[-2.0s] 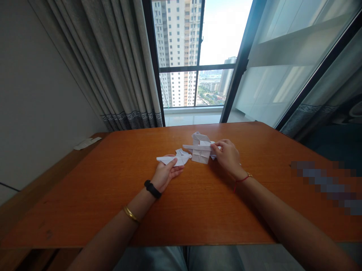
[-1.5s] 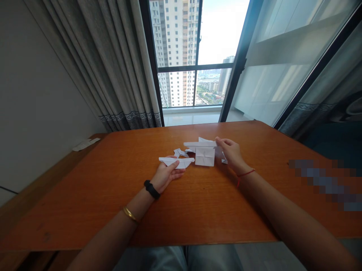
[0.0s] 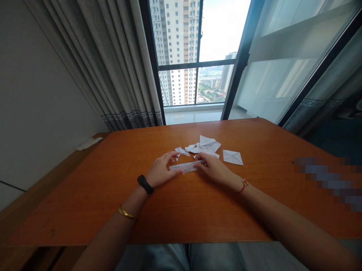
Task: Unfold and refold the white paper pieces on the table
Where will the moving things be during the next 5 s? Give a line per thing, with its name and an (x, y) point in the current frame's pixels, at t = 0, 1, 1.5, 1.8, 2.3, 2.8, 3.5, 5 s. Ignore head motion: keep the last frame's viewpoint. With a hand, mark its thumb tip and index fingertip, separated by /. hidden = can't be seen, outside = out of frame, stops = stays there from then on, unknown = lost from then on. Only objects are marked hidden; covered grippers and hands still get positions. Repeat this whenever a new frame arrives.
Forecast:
white paper boat: (184, 167) (215, 138) (227, 133) (226, 133) (223, 133) (229, 133) stops
folded white paper squares: (212, 156) (212, 156) (212, 156) (212, 156) (212, 156) (212, 156) (204, 161) (184, 168)
left hand: (182, 171)/(180, 154) (183, 164)/(180, 152) (187, 170)/(187, 167) (188, 172)/(188, 171) (188, 172)/(188, 172) (188, 174)/(189, 175) (190, 174)/(190, 174) (180, 162)/(184, 160)
right hand: (197, 164)/(196, 163) (222, 138)/(222, 140) (232, 131)/(230, 133) unknown

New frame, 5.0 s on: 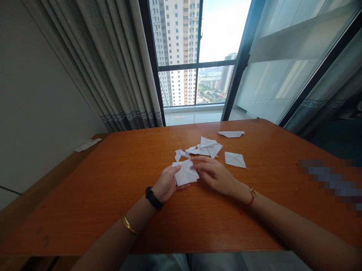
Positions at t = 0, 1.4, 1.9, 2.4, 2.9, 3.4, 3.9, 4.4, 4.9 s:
folded white paper squares: (186, 173) (183, 172) (191, 172) (191, 169) (200, 156) (237, 144) stops
folded white paper square: (235, 160) (200, 162) hidden hidden hidden hidden hidden hidden hidden
left hand: (181, 165)/(185, 163) (177, 159)/(183, 161) (190, 169)/(191, 165) (187, 174)/(187, 177) (190, 171)/(189, 169) (190, 175)/(191, 173) (189, 175)/(191, 174) (190, 177)/(191, 177) (190, 177)/(192, 177)
right hand: (203, 168)/(192, 167) (205, 166)/(199, 155) (193, 174)/(191, 164) (196, 171)/(197, 171) (208, 152)/(208, 154) (242, 143)/(244, 144) (243, 140)/(245, 139) (234, 145)/(233, 143) (234, 142)/(235, 138)

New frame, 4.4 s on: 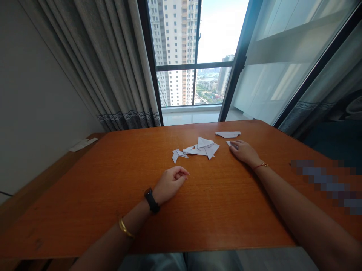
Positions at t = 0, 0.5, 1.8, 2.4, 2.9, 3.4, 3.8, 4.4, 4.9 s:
white paper heart: (205, 142) (205, 142) (184, 157) (169, 151) (181, 159) (168, 152) (169, 154) (187, 162) (193, 164)
white paper heart: (212, 151) (212, 151) (212, 151) (195, 169) (189, 164) hidden hidden hidden hidden
white paper heart: (199, 151) (199, 151) (199, 151) (199, 151) (198, 152) (197, 152) (196, 153) (191, 164) hidden
left hand: (187, 176)/(189, 176) (187, 177)/(189, 177) (179, 166)/(166, 145) (171, 158)/(171, 157) (180, 164)/(185, 167) (172, 160)/(171, 160) (176, 165)/(172, 162) (187, 173)/(187, 171) (188, 177)/(188, 172)
right hand: (230, 146)/(230, 143) (230, 143)/(231, 138) (198, 159)/(197, 159) (198, 171)/(202, 163) (197, 161)/(197, 158) unknown

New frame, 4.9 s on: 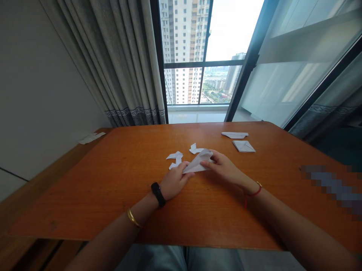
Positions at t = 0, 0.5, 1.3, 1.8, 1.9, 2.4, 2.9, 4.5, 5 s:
white paper heart: (199, 162) (199, 163) (204, 171) (203, 160) (203, 159) (201, 160) (201, 160) (258, 162) (261, 163)
left hand: (193, 174)/(193, 169) (189, 169)/(189, 170) (188, 174)/(188, 176) (188, 166)/(186, 169) (187, 165)/(186, 167) (187, 167)/(188, 160) (188, 168)/(189, 160) (189, 168)/(190, 170) (173, 161)/(174, 162)
right hand: (200, 163)/(199, 160) (201, 165)/(201, 164) (203, 164)/(206, 171) (204, 162)/(210, 164) (203, 162)/(212, 165) (202, 161)/(211, 166) (202, 161)/(210, 166) (262, 164)/(267, 169) (209, 150)/(208, 150)

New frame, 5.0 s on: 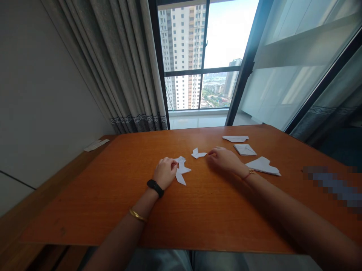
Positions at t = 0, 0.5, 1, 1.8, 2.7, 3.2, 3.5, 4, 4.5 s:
white paper butterfly: (198, 154) (201, 160) (196, 166) (197, 165) (217, 168) (195, 168) (181, 158) (171, 151) (179, 154)
white paper butterfly: (182, 174) (181, 177) (192, 172) hidden hidden hidden hidden hidden hidden
white paper butterfly: (180, 160) (180, 160) (180, 160) (180, 160) (180, 162) (183, 162) (186, 165) (186, 178) (204, 220)
left hand: (177, 166)/(178, 166) (186, 177)/(178, 172) (191, 164)/(192, 167) (197, 172)/(192, 166) (180, 165)/(180, 157) (193, 172)/(192, 166) (181, 161)/(179, 162) (173, 156)/(171, 157) (181, 159)/(178, 160)
right hand: (211, 154)/(210, 154) (201, 166)/(204, 163) (197, 171)/(198, 170) (196, 171)/(198, 169) (218, 170)/(222, 173) (197, 172)/(201, 174) (186, 155)/(188, 160) (192, 208)/(186, 179) (210, 215)/(199, 217)

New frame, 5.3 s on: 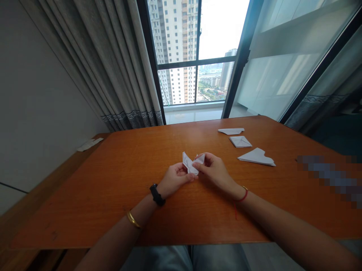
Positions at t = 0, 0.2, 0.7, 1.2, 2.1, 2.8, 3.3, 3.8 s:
white paper butterfly: (192, 165) (192, 161) (190, 166) (191, 168) (191, 168) (193, 180) (287, 164) (270, 178)
left hand: (196, 175)/(195, 168) (194, 169)/(193, 168) (190, 173)/(187, 158) (188, 171)/(188, 170) (191, 175)/(188, 166) (197, 189)/(193, 185) (193, 176)/(192, 168) (192, 176)/(192, 171)
right hand: (194, 164)/(196, 161) (194, 164)/(198, 156) (193, 168)/(194, 169) (191, 173)/(191, 169) (192, 172)/(193, 170) (194, 182)/(198, 182) (282, 166)/(280, 164) (274, 164)/(283, 157)

